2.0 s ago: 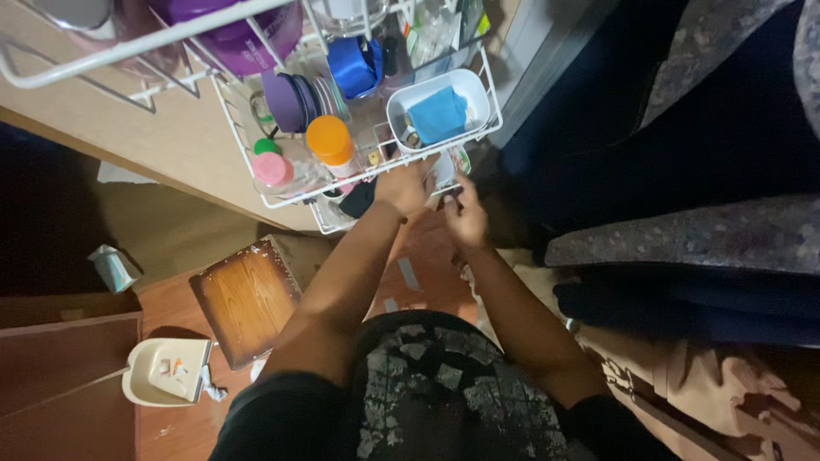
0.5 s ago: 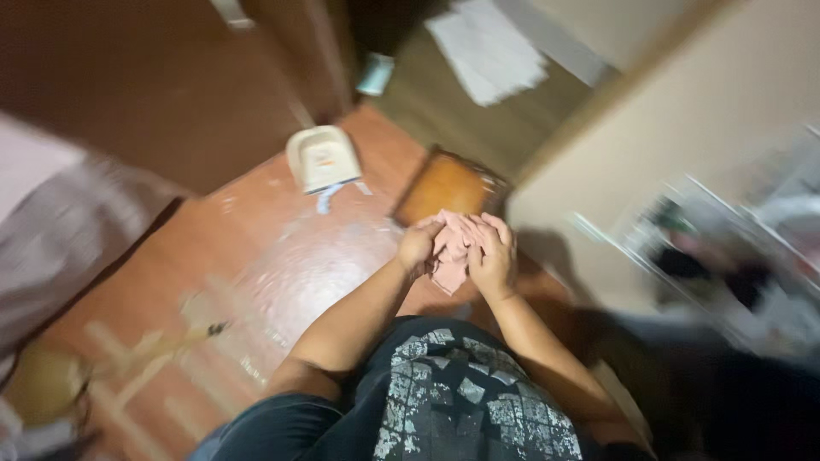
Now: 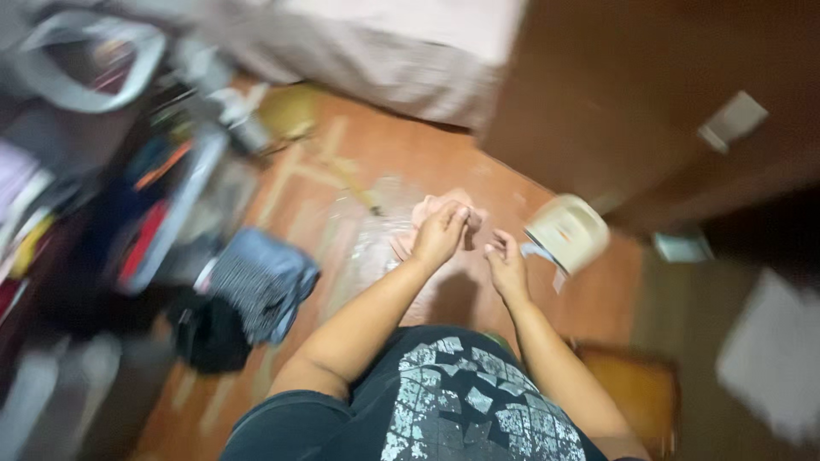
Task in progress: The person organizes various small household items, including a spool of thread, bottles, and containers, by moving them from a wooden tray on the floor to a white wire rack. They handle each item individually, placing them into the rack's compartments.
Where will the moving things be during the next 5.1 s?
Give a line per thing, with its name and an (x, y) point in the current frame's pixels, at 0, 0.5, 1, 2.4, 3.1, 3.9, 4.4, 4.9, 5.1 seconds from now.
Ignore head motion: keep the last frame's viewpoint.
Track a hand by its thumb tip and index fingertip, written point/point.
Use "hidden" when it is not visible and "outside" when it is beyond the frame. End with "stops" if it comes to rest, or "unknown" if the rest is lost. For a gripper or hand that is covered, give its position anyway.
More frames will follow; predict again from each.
peach cloth: (442, 218) (390, 193) (306, 139) (40, 105) (66, 111) stops
pink hair tie: hidden (107, 75) (107, 75) (107, 75) (125, 101) hidden hidden hidden hidden
round clear plastic container with colorful label: hidden hidden (125, 46) (125, 46) (125, 46) (80, 80) (42, 113) (58, 114) (38, 87)
left hand: (465, 208)/(467, 218) (361, 158)/(371, 158) (277, 130)/(253, 131) (36, 94)/(30, 100) (125, 99)/(138, 106) (75, 82)/(81, 83) (46, 123)/(47, 122) (60, 124)/(64, 125) (37, 95)/(29, 99)
right hand: (490, 245)/(496, 230) (378, 185)/(368, 189) (296, 116)/(286, 119) (138, 85)/(128, 84) (131, 65)/(123, 58) (104, 75)/(113, 81) (20, 53)/(13, 29) (35, 25)/(44, 10) outside

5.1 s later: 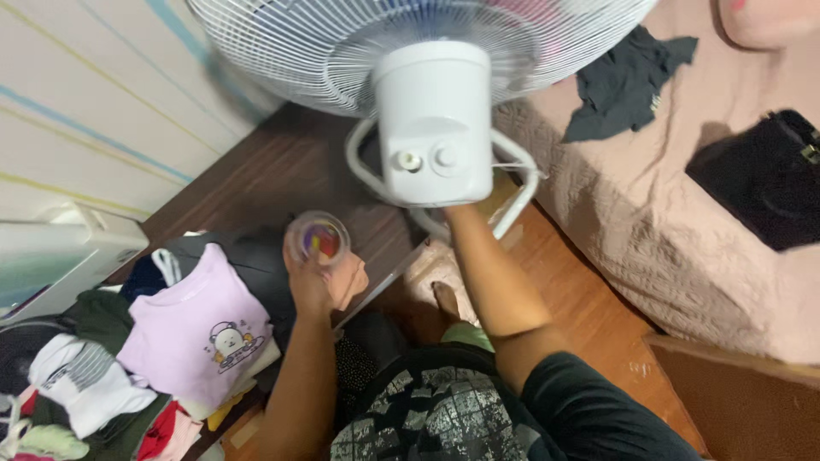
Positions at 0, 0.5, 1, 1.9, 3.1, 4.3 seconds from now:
pink hair tie: hidden hidden hidden hidden (546, 247) (519, 230)
round clear plastic container with colorful label: (319, 241) (403, 70) outside (616, 207) (555, 246) (524, 224)
white electric fan: (433, 90) (648, 144) outside (655, 235) (561, 231) (544, 203)
left hand: (313, 246)/(298, 234) (367, 102)/(368, 65) (766, 140)/(765, 103) (595, 229)/(598, 206) (554, 265)/(547, 242) (527, 232)/(514, 225)
right hand: (411, 147)/(423, 130) (617, 183)/(615, 163) (724, 227)/(715, 203) (598, 252)/(591, 247) (542, 242)/(538, 241) (541, 244)/(537, 245)

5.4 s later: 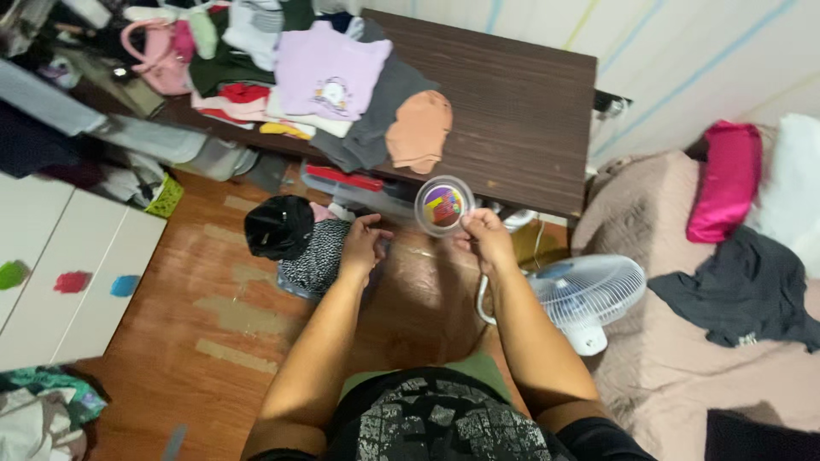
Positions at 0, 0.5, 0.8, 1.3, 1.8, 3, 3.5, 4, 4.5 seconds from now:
pink hair tie: hidden hidden hidden (363, 122) (259, 203) outside outside hidden hidden
round clear plastic container with colorful label: (443, 206) (499, 155) (496, 152) (496, 152) (496, 152) hidden hidden hidden hidden
left hand: (379, 225)/(381, 213) (355, 238)/(358, 227) (363, 183)/(364, 173) (353, 125)/(353, 110) (248, 218)/(250, 216) outside outside outside outside
right hand: (466, 219)/(468, 216) (496, 171)/(499, 170) (451, 164)/(464, 153) (377, 118)/(376, 122) (265, 198)/(264, 195) outside outside outside outside

